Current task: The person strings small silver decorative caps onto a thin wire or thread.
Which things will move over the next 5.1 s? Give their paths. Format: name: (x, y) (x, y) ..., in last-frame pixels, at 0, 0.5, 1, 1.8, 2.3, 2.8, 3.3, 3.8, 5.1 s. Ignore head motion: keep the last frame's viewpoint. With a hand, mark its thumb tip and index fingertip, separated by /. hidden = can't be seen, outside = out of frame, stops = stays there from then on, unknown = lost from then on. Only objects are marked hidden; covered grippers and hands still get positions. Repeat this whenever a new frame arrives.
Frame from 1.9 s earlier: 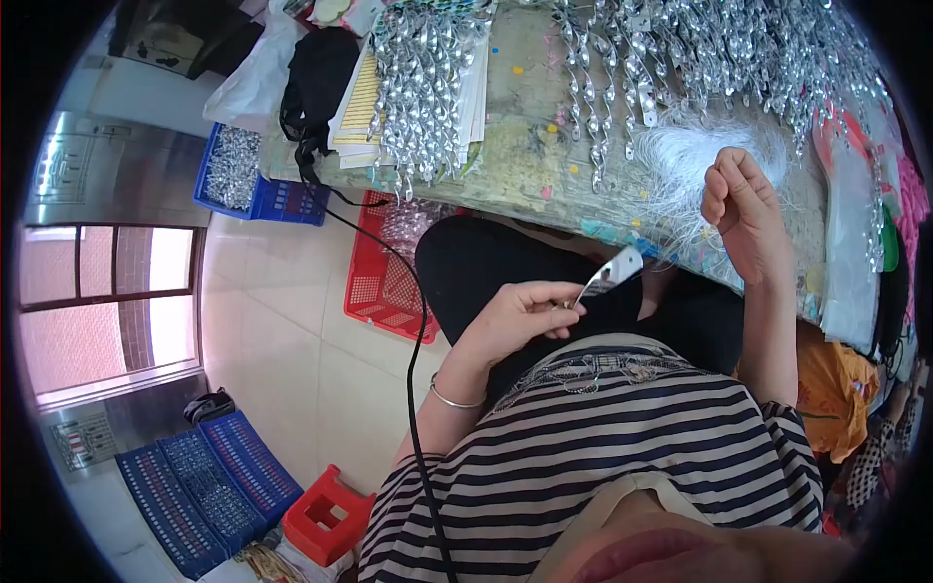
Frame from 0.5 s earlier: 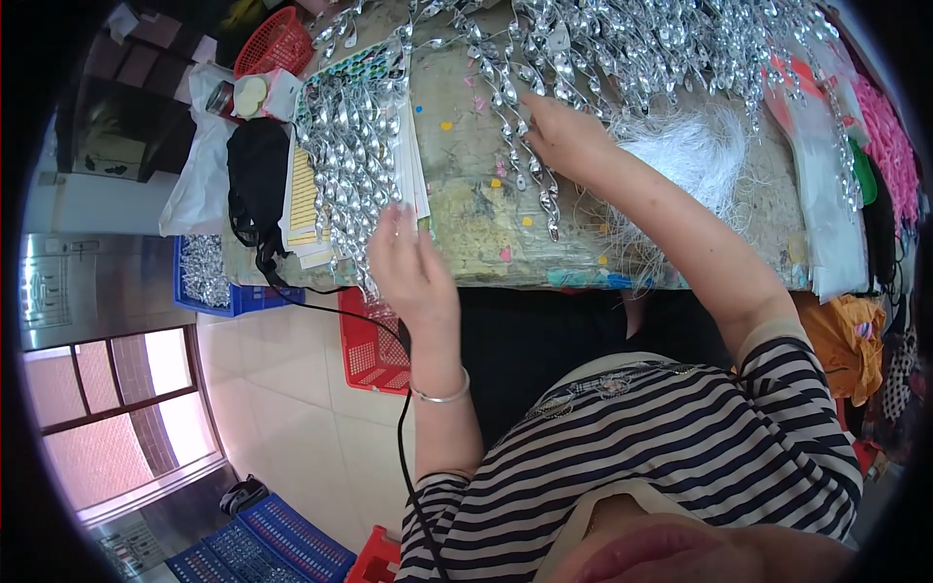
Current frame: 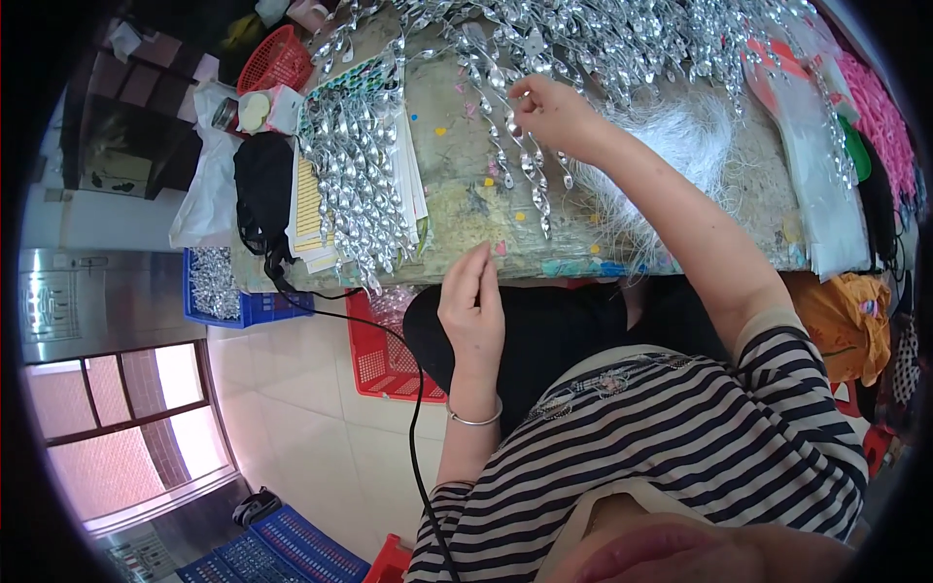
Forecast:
twisted silver spiral ornament: (513, 117) (506, 279) (519, 273) (522, 297) (545, 229) (517, 274) (538, 264) (521, 280) (526, 243)
thin white thread: hidden hidden hidden (563, 184) (580, 220) (609, 219) (574, 247) (567, 264) (557, 207)
left hand: (488, 267)/(484, 248) (490, 218)/(495, 196) (524, 280)/(537, 274) (537, 301)/(540, 281) (586, 239)/(572, 223) (553, 280)/(553, 280) (568, 265)/(570, 266) (555, 288)/(557, 292) (543, 266)/(522, 221)
right hand: (521, 117)/(516, 97) (561, 277)/(559, 269) (588, 135)/(578, 127) (571, 197)/(565, 188) (594, 222)/(594, 215) (656, 184)/(656, 184) (629, 204)/(621, 159) (589, 258)/(590, 259) (578, 207)/(581, 204)

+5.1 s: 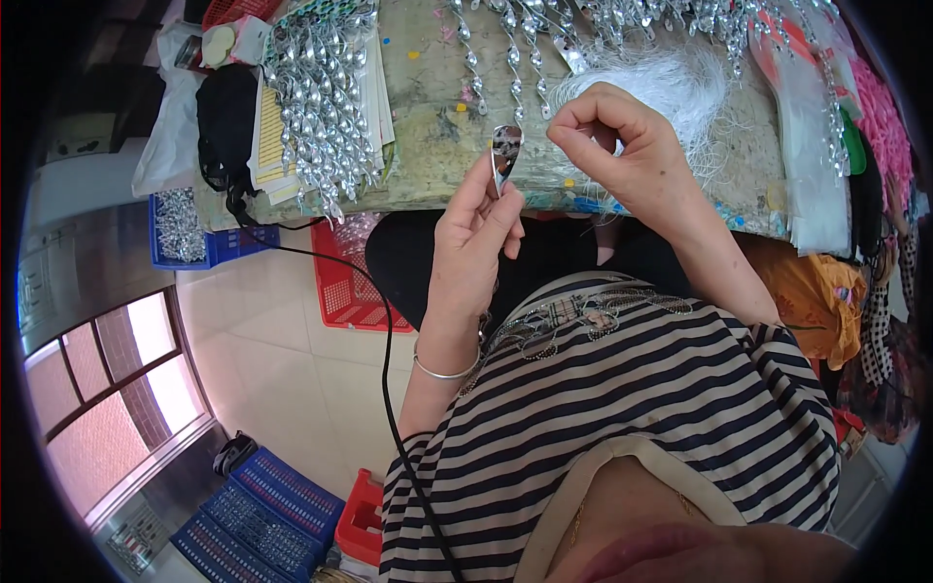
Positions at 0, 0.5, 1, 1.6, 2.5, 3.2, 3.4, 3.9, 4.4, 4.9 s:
twisted silver spiral ornament: (500, 172) (492, 174) (493, 174) (507, 195) (514, 220) (499, 281) (473, 304) (453, 331) (430, 362) (430, 360)
thin white thread: (536, 137) (536, 139) (535, 134) (526, 148) (541, 182) (545, 239) (547, 245) (545, 221) (549, 211) (553, 214)
left hand: (516, 197)/(497, 149) (511, 200)/(492, 152) (512, 201)/(495, 155) (530, 208)/(511, 154) (528, 241)/(531, 192) (514, 254)/(520, 243) (483, 277)/(490, 267) (534, 234)/(539, 223) (535, 236)/(542, 225) (544, 238)/(550, 227)
right hand: (560, 139)/(563, 136) (562, 140)/(564, 137) (564, 136)/(567, 134) (543, 152)/(545, 147) (545, 172)/(545, 173) (556, 242)/(551, 230) (613, 216)/(612, 213) (566, 217)/(560, 216) (571, 185)/(560, 188) (566, 188)/(553, 191)

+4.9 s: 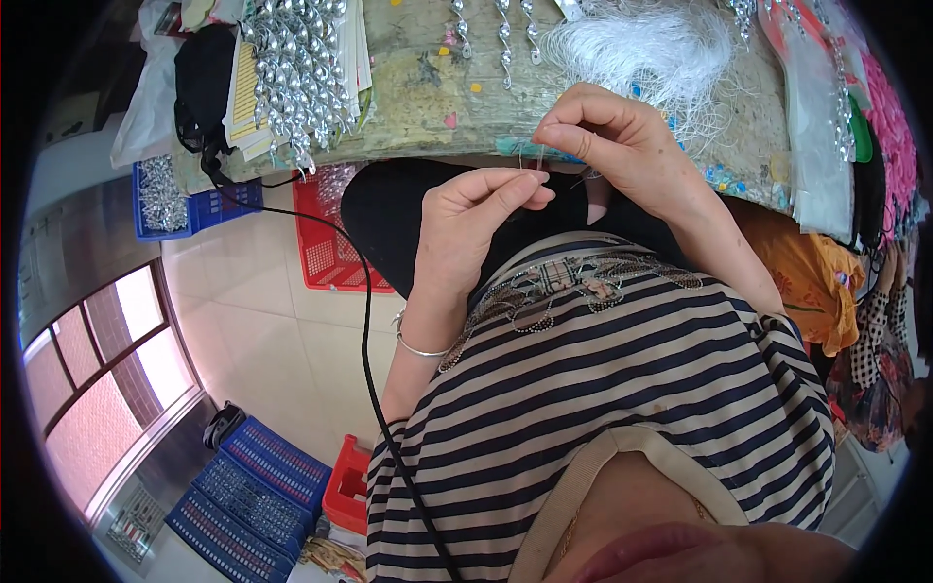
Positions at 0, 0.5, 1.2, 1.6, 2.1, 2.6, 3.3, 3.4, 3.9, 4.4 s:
thin white thread: (539, 157) (536, 167) (539, 156) (548, 145) (543, 160) (540, 156) (546, 167) (548, 165) (535, 150) (519, 160)
left hand: (528, 183)/(536, 173) (535, 189)/(544, 181) (522, 161)/(533, 154) (524, 159)/(530, 151) (535, 173)/(538, 162) (536, 174)/(542, 161) (534, 180)/(536, 166) (526, 180)/(526, 166) (523, 171)/(524, 161) (513, 168)/(522, 159)
right hand: (554, 128)/(540, 133) (544, 143)/(533, 146) (549, 140)/(539, 141) (559, 128)/(543, 130) (551, 149)/(544, 148) (564, 132)/(545, 138) (563, 153)/(564, 147) (572, 148)/(579, 142) (566, 144)/(559, 158) (539, 183)/(540, 175)

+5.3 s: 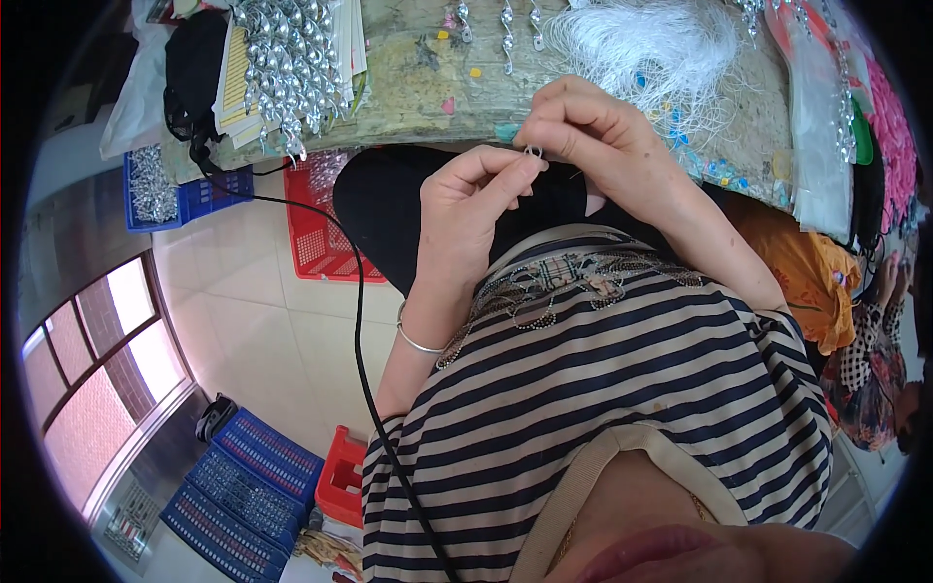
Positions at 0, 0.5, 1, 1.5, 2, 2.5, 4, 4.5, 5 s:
twisted silver spiral ornament: (402, 310) (411, 297) (413, 288) (405, 300) (400, 304) (394, 301) (248, 49) (251, 24) hidden
twisted silver spiral ornament: (464, 10) (464, 10) (464, 10) (464, 10) (464, 10) (464, 10) outside outside (419, 54)
left hand: (529, 167)/(535, 163) (526, 166)/(523, 158) (523, 163)/(526, 152) (519, 164)/(524, 157) (520, 165)/(521, 155) (516, 169)/(518, 160) (268, 92)/(253, 75) (261, 74)/(245, 53) (395, 13)/(398, 0)
right hand: (542, 132)/(529, 132) (550, 152)/(542, 140) (543, 149)/(545, 143) (544, 152)/(537, 150) (535, 147)/(533, 148) (526, 127)/(524, 140) (452, 18)/outside (462, 22)/outside (484, 185)/(456, 160)

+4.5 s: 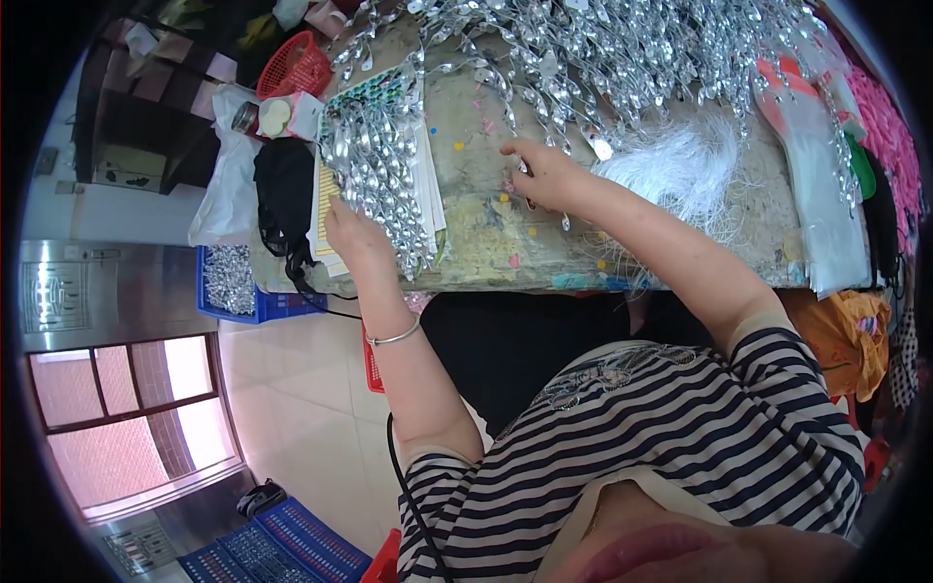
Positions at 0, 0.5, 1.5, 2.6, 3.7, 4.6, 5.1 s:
twisted silver spiral ornament: (509, 114) (492, 230) (534, 336) (540, 312) (551, 275) (553, 286) (554, 287)
thin white thread: hidden hidden (642, 128) (591, 280) (593, 249) (578, 248) (574, 246)
left hand: (355, 214)/(340, 193) (469, 188)/(468, 171) (547, 318)/(551, 297) (564, 295)/(567, 292) (549, 278)/(564, 287) (566, 291)/(562, 261) (565, 292)/(566, 271)
right hand: (517, 180)/(508, 155) (544, 323)/(521, 304) (661, 134)/(653, 127) (613, 274)/(611, 277) (608, 255)/(598, 254) (596, 252)/(596, 246) (591, 248)/(592, 243)

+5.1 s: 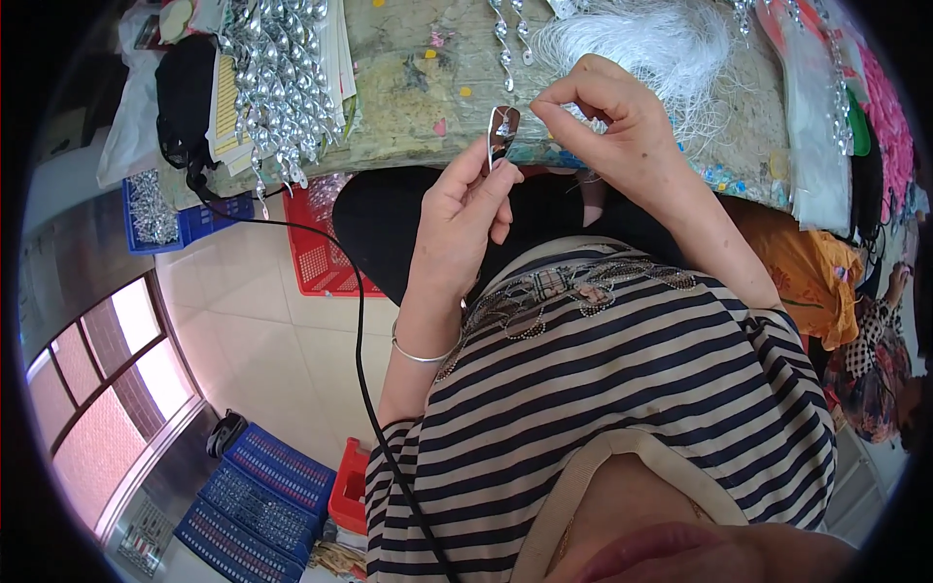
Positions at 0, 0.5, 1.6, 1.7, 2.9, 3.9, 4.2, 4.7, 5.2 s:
twisted silver spiral ornament: (494, 157) (490, 156) (490, 206) (490, 206) (479, 231) (386, 329) (393, 336) (462, 222) (395, 334)
thin white thread: (523, 108) (518, 121) (525, 140) (525, 141) (539, 178) (528, 180) (513, 166) (534, 164) (547, 156)
left hand: (509, 168)/(511, 142) (504, 166)/(505, 140) (515, 207)/(513, 146) (514, 208)/(513, 148) (527, 228)/(536, 187) (488, 215)/(490, 206) (515, 188)/(519, 177) (508, 196)/(521, 187) (521, 197)/(532, 185)
right hand: (547, 112)/(548, 106) (542, 128)/(543, 123) (538, 121)/(532, 124) (538, 121)/(531, 124) (525, 148)/(530, 156) (599, 134)/(598, 135) (539, 161)/(538, 160) (562, 127)/(561, 131) (557, 111)/(542, 120)

